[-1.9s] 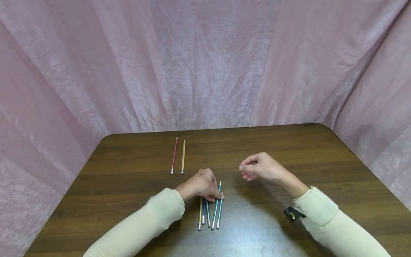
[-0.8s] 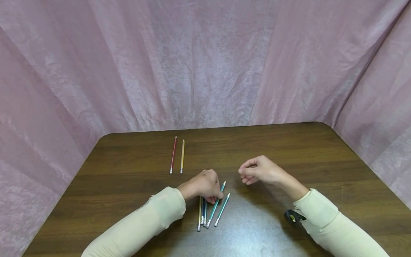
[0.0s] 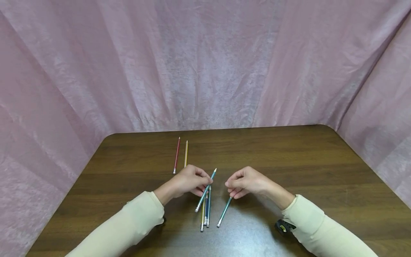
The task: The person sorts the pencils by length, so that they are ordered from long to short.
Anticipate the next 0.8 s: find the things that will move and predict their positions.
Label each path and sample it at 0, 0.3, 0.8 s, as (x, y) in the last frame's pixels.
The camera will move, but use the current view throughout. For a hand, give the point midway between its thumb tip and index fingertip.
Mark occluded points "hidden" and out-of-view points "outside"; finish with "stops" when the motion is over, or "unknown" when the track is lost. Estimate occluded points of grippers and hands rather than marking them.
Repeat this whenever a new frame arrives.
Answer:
long teal pencil: (206, 190) (200, 193) (192, 199)
left hand: (210, 183) (203, 185) (195, 190)
right hand: (224, 186) (213, 192) (204, 197)

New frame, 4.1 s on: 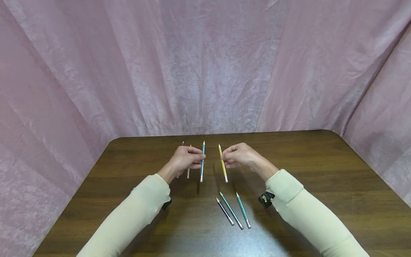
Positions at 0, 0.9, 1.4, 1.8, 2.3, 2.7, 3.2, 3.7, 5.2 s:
short yellow pencil: (223, 163) (219, 158) (217, 158) (214, 157) (214, 157) (215, 157) (213, 158) (211, 159) (209, 163)
right hand: (220, 157) (216, 153) (214, 153) (211, 152) (212, 153) (213, 152) (211, 154) (209, 154) (209, 157)

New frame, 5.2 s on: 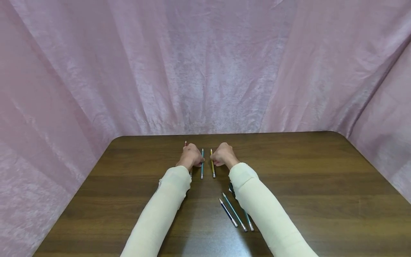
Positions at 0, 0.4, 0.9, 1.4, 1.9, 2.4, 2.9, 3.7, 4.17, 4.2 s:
left hand: (201, 158) (201, 159) (200, 159) (201, 159) (200, 159) (201, 158) (202, 156) (215, 172) (221, 192) (221, 193)
right hand: (211, 157) (209, 158) (207, 160) (209, 160) (210, 160) (210, 160) (212, 158) (229, 160) (237, 172) (237, 173)

